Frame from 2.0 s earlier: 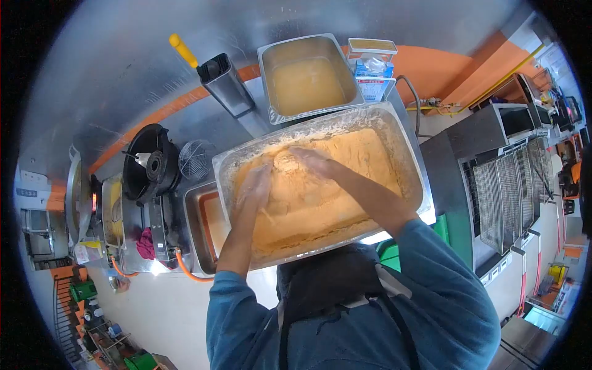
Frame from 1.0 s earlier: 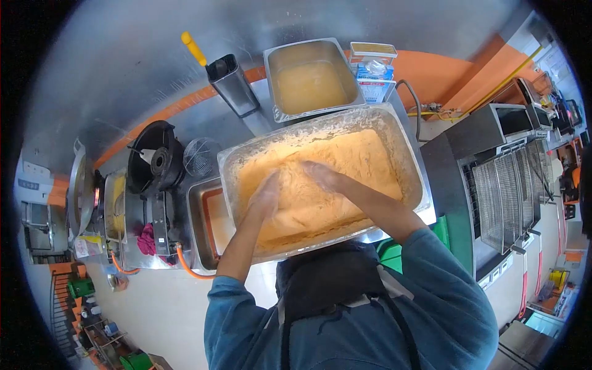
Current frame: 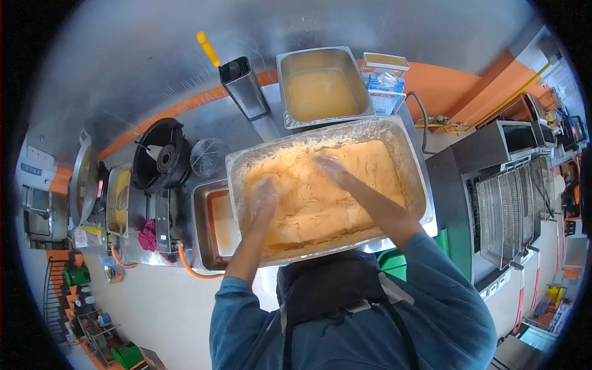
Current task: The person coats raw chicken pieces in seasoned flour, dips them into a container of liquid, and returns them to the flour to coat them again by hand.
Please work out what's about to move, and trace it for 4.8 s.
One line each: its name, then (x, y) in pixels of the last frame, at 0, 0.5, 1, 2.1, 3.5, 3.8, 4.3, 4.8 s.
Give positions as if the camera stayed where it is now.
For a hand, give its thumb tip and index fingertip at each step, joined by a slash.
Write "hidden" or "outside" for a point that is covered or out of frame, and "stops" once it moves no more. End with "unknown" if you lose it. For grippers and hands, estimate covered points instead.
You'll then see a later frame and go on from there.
flour-coated chicken pieces: (296, 174) (295, 177) (296, 184) (303, 181) (292, 186) (294, 188) (287, 184) (285, 183)
left hand: (274, 178)/(274, 178) (274, 183)/(275, 183) (288, 224)/(286, 224) (275, 217)/(269, 218) (298, 215)/(301, 216) (274, 206)/(275, 211) (269, 184)/(273, 192) (267, 180)/(274, 185)
right hand: (318, 165)/(312, 157) (317, 162)/(310, 160) (309, 207)/(308, 205) (348, 188)/(348, 182) (324, 208)/(322, 208) (326, 189)/(323, 190) (292, 190)/(288, 190) (303, 188)/(303, 190)

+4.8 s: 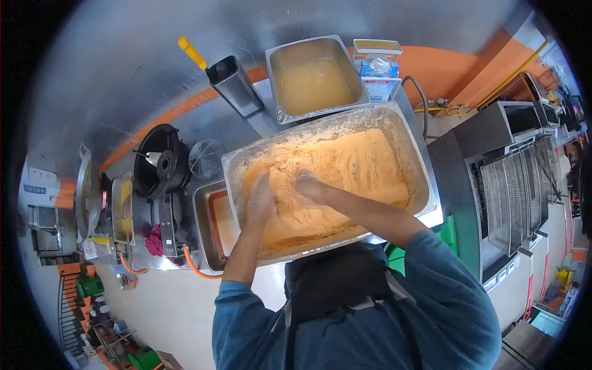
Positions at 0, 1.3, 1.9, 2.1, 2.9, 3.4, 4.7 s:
flour-coated chicken pieces: (283, 179) (294, 174) (284, 172) (292, 190) (286, 182) (292, 184) (292, 182)
left hand: (264, 177)/(273, 181) (270, 167)/(271, 172) (265, 180)/(271, 182) (267, 184)/(274, 183) (261, 182)/(271, 183) (266, 195)/(272, 198) (278, 217)/(281, 217)
right hand: (302, 183)/(301, 185) (311, 153)/(307, 153) (311, 171)/(306, 167) (301, 164)/(297, 164) (308, 161)/(303, 164) (318, 176)/(315, 180) (311, 190)/(308, 193)

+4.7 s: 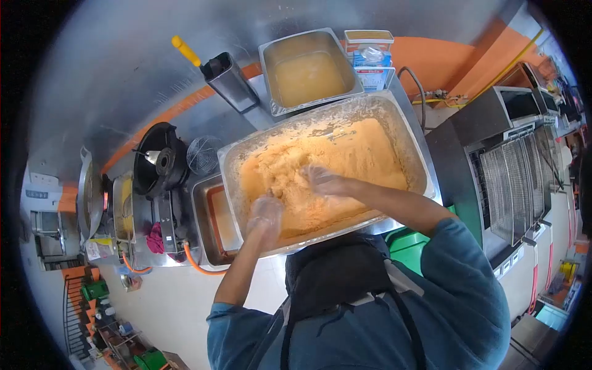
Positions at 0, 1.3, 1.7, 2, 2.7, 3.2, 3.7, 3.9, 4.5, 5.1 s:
flour-coated chicken pieces: (288, 173) (292, 162) (291, 156) (289, 161) (294, 169) (301, 179) (295, 176) (292, 164) (291, 148) (295, 160)
left hand: (275, 209)/(278, 209) (264, 161)/(270, 162) (264, 162)/(266, 169) (260, 154)/(268, 164) (268, 169)/(280, 171) (273, 191)/(275, 192) (276, 182)/(280, 190) (264, 171)/(268, 177) (272, 157)/(275, 165) (273, 160)/(272, 174)
right hand: (306, 181)/(303, 184) (311, 151)/(302, 144) (308, 144)/(304, 144) (303, 142)/(299, 145) (312, 161)/(303, 152) (317, 178)/(312, 171) (314, 179)/(304, 170) (311, 159)/(307, 154) (307, 148)/(301, 144) (312, 144)/(306, 147)

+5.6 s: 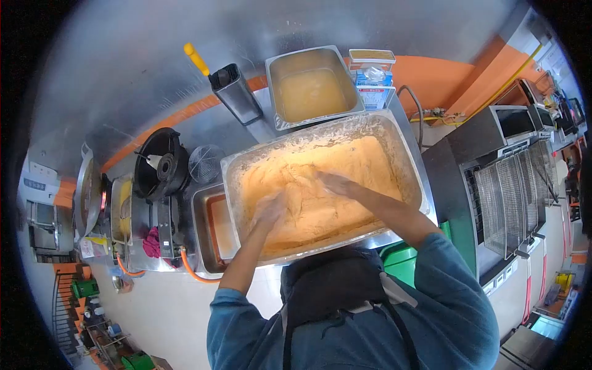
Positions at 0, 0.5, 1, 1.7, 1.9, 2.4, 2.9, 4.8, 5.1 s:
flour-coated chicken pieces: (300, 184) (300, 175) (290, 165) (299, 185) (297, 178) (290, 178) (285, 173) (302, 181) (302, 192)
left hand: (286, 198)/(283, 195) (283, 180)/(282, 185) (273, 167)/(277, 175) (286, 186)/(292, 189) (276, 191)/(277, 193) (270, 186)/(279, 187) (275, 223)/(272, 219) (273, 194)/(274, 198) (286, 190)/(293, 191)
right hand: (319, 176)/(315, 173) (317, 167)/(310, 162) (304, 153)/(297, 151) (312, 172)/(308, 172) (324, 168)/(317, 163) (324, 176)/(319, 171) (351, 201)/(349, 199) (326, 175)/(323, 169) (311, 174)/(306, 172)

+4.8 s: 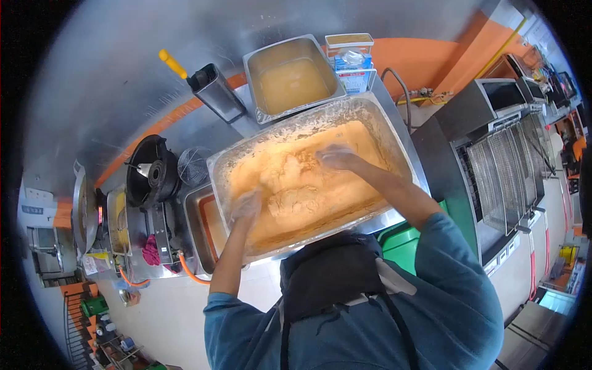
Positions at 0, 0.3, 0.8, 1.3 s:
left hand: (261, 188)/(263, 192) (271, 182)/(279, 183) (261, 188)/(265, 189) (262, 188)/(267, 190)
right hand: (312, 164)/(310, 158) (296, 164)/(291, 163) (309, 159)/(302, 158) (313, 179)/(303, 178)

